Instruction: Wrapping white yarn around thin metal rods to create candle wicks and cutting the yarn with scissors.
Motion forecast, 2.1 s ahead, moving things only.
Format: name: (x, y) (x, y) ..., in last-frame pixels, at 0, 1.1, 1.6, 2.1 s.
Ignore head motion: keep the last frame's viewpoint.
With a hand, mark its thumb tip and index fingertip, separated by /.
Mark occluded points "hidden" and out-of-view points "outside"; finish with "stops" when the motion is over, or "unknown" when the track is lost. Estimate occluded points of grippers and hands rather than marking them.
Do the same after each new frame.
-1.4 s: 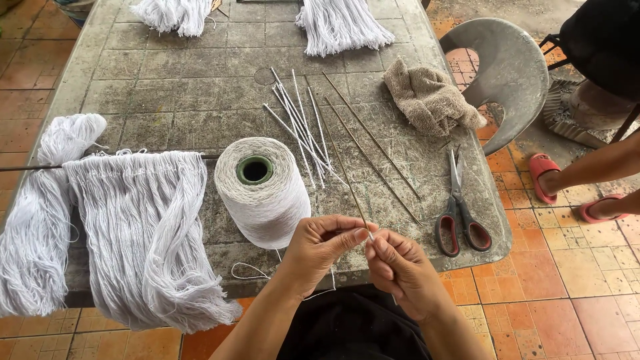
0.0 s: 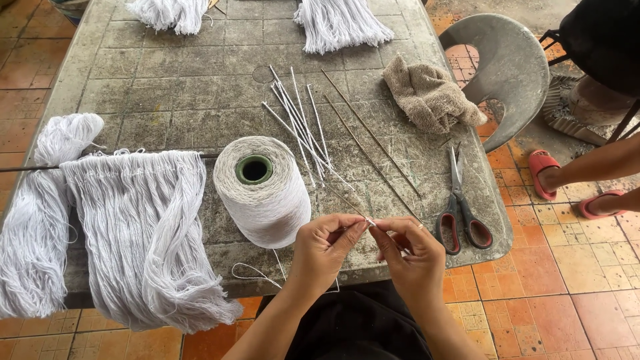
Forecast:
thin metal rod partly wrapped in white yarn: (358, 211) (362, 205) (363, 212) (346, 203)
right hand: (373, 234)/(376, 229) (371, 246)/(374, 240) (370, 246)/(374, 242) (373, 244)/(374, 246)

